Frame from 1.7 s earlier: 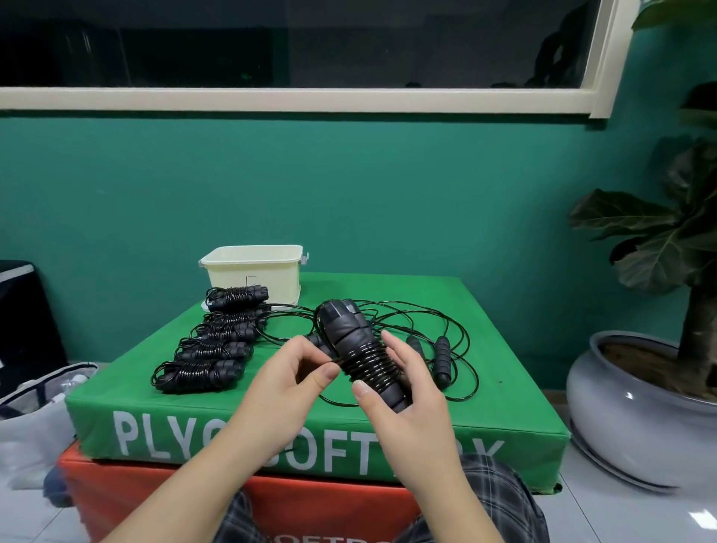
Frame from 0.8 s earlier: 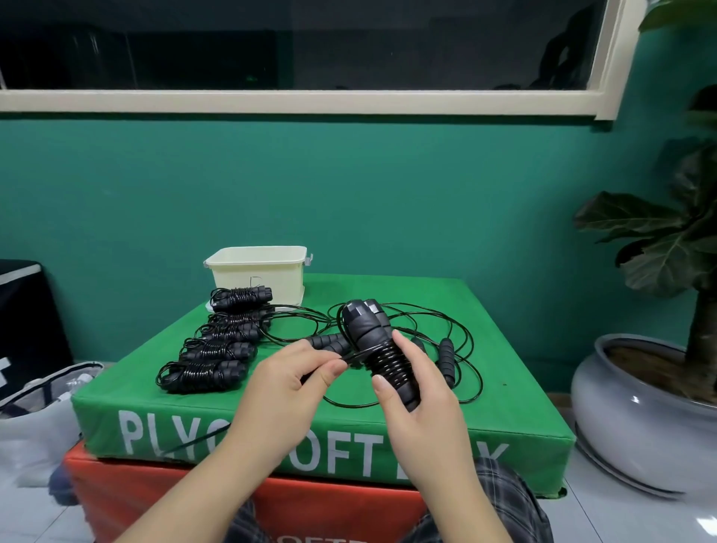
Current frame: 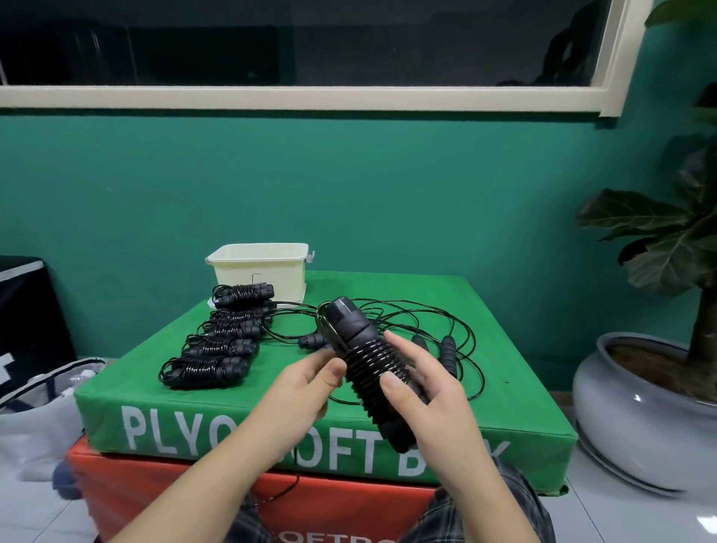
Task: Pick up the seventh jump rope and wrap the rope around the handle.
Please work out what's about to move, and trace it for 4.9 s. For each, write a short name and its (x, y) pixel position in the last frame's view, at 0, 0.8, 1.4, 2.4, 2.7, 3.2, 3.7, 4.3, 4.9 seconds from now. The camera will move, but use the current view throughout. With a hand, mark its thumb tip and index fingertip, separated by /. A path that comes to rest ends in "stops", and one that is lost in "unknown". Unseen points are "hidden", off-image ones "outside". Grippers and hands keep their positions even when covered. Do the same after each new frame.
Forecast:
black jump rope with foam handles: (367, 365) (378, 354) (374, 356) (372, 361) (382, 365) (368, 379) (360, 380) (381, 363) (361, 396)
left hand: (357, 356)/(351, 371) (364, 359)/(365, 376) (338, 363)/(351, 354) (350, 378)/(341, 395) (349, 390)/(371, 398) (351, 376)/(335, 375) (337, 359)/(305, 399) (353, 380)/(380, 369) (333, 367)/(353, 350)
right hand: (374, 381)/(380, 335) (350, 401)/(393, 319) (362, 395)/(377, 334) (342, 413)/(382, 320) (367, 390)/(402, 324) (355, 400)/(365, 350) (376, 367)/(367, 329) (351, 394)/(386, 333) (356, 398)/(343, 377)

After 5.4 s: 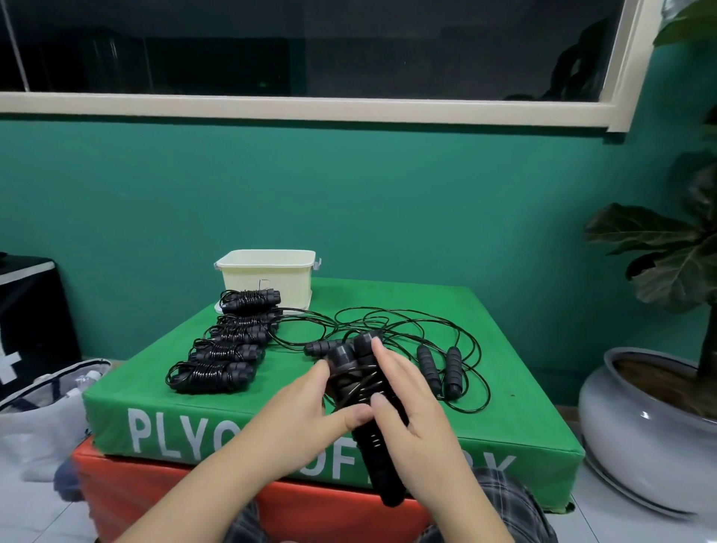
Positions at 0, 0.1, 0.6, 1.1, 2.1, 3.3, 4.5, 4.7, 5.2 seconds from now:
black jump rope with foam handles: (365, 405) (376, 403) (385, 389) (372, 425) (376, 425) (344, 413) (352, 435) (357, 436) (359, 427)
left hand: (373, 412)/(352, 378) (377, 412)/(352, 403) (364, 382)/(363, 407) (379, 382)/(369, 366) (393, 380)/(398, 370) (361, 386)/(337, 343) (345, 389)/(346, 393) (350, 381)/(351, 387) (359, 377)/(358, 354)
right hand: (370, 394)/(363, 336) (367, 410)/(373, 338) (363, 410)/(393, 333) (369, 408)/(350, 359) (395, 377)/(405, 344) (369, 396)/(373, 377) (358, 402)/(359, 381) (362, 395)/(357, 375) (373, 394)/(362, 363)

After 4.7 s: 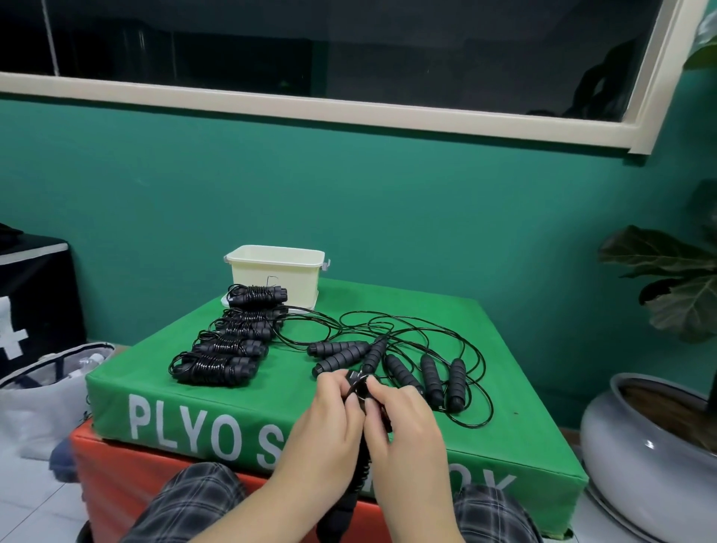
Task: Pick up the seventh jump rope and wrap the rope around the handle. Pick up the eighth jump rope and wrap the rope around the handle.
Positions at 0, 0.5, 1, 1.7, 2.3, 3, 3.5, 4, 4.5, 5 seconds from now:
black jump rope with foam handles: (358, 442) (361, 434) (366, 447) (360, 421) (363, 415) (392, 433) (368, 387) (316, 350) (258, 300) (267, 297)
left hand: (355, 386)/(356, 391) (364, 382)/(366, 359) (355, 383)/(355, 390) (343, 363)/(346, 370) (343, 357)/(344, 364) (374, 412)/(359, 418) (346, 382)/(338, 391) (303, 398)/(321, 349) (240, 327)/(234, 297) (249, 317)/(254, 293)
right hand: (367, 401)/(363, 380) (377, 401)/(369, 368) (371, 408)/(364, 370) (341, 440)/(370, 358) (344, 429)/(372, 385) (371, 415)/(396, 381) (362, 399)/(387, 367) (313, 369)/(321, 353) (362, 375)/(372, 362) (365, 381)/(375, 363)

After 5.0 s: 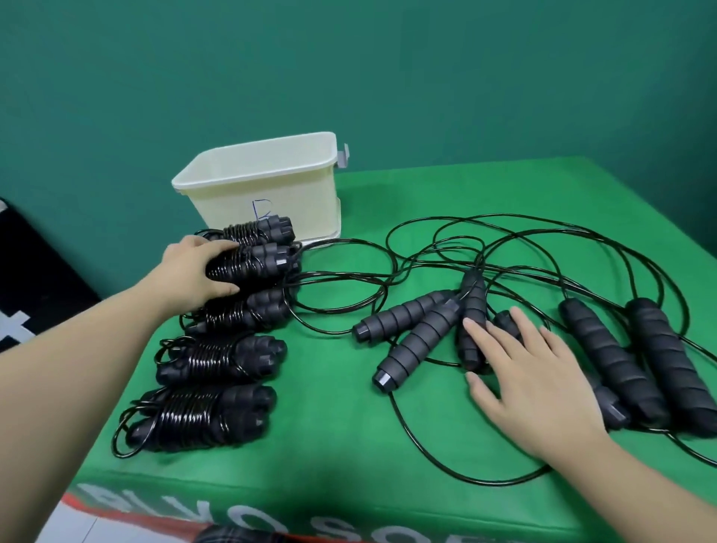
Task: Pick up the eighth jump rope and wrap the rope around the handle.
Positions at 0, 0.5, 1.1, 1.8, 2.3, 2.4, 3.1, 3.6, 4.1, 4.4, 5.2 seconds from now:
black jump rope with foam handles: (445, 326) (446, 323) (497, 329) (470, 307) (621, 328) (621, 339) (558, 370) (553, 403) outside outside outside
left hand: (238, 286)/(235, 240) (336, 279)/(333, 280) outside/(215, 57) outside/(184, 83) (361, 6)/(354, 8) (363, 119)/(399, 88) (569, 347)/(552, 308) (528, 319)/(518, 319) outside unknown
right hand: (473, 375)/(476, 328) (474, 373)/(476, 327) (465, 364)/(482, 354) (423, 312)/(467, 281) (535, 345)/(605, 312) (546, 367)/(607, 327) (527, 418)/(556, 372) (585, 423)/(651, 402) outside unknown

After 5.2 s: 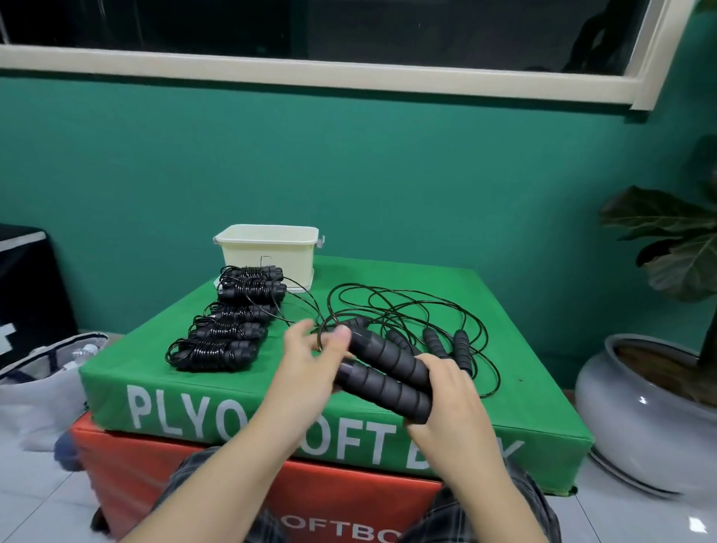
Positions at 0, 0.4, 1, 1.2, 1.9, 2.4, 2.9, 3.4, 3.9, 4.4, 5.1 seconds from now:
black jump rope with foam handles: (383, 373) (397, 380) (395, 379) (395, 384) (470, 342) (461, 364) (473, 354) (372, 404) (379, 424) (413, 367) (413, 357)
left hand: (346, 324)/(326, 315) (383, 365)/(379, 348) (365, 361)/(364, 359) (367, 365)/(365, 362) (342, 338)/(357, 351) (399, 403)/(427, 367) (400, 415)/(427, 395) (338, 351)/(303, 364) (400, 390)/(382, 387) (428, 415)/(429, 401) (424, 400)/(428, 403)
right hand: (412, 410)/(406, 362) (454, 406)/(425, 348) (455, 405)/(423, 335) (444, 405)/(418, 354) (456, 376)/(471, 367) (441, 358)/(420, 369) (425, 381)/(423, 368) (385, 433)/(368, 402) (363, 479)/(384, 423) (416, 412)/(438, 389) (415, 397)/(447, 378)

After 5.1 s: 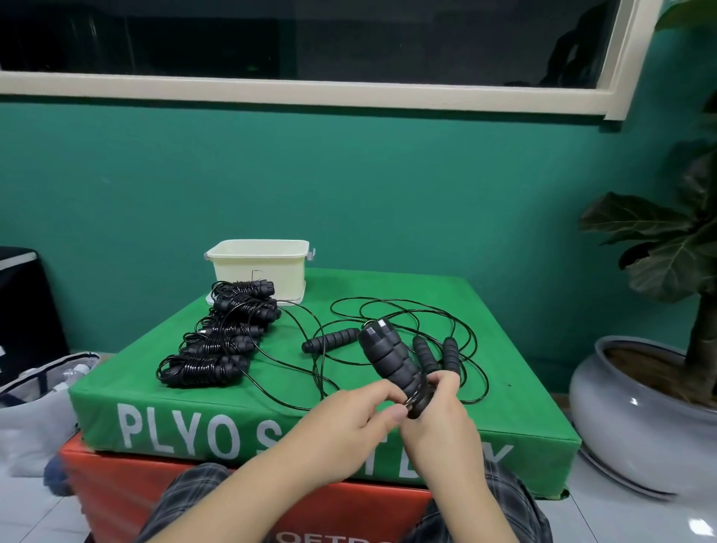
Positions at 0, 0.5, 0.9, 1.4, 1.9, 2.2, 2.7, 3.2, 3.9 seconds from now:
black jump rope with foam handles: (395, 365) (397, 366) (388, 359) (389, 361) (380, 359) (391, 353) (394, 354) (392, 357) (374, 354)
left hand: (406, 407)/(410, 409) (408, 426)/(402, 430) (399, 398)/(384, 405) (379, 383)/(366, 410) (378, 384)/(371, 402) (395, 405)/(393, 376) (396, 403)/(398, 422) (382, 396)/(385, 409) (364, 383)/(361, 418)
right hand: (399, 404)/(429, 384) (397, 402)/(430, 380) (385, 412)/(395, 392) (402, 368)/(405, 363) (370, 407)/(405, 339) (392, 390)/(413, 332) (395, 391)/(418, 332) (391, 389)/(422, 334) (376, 381)/(389, 352)

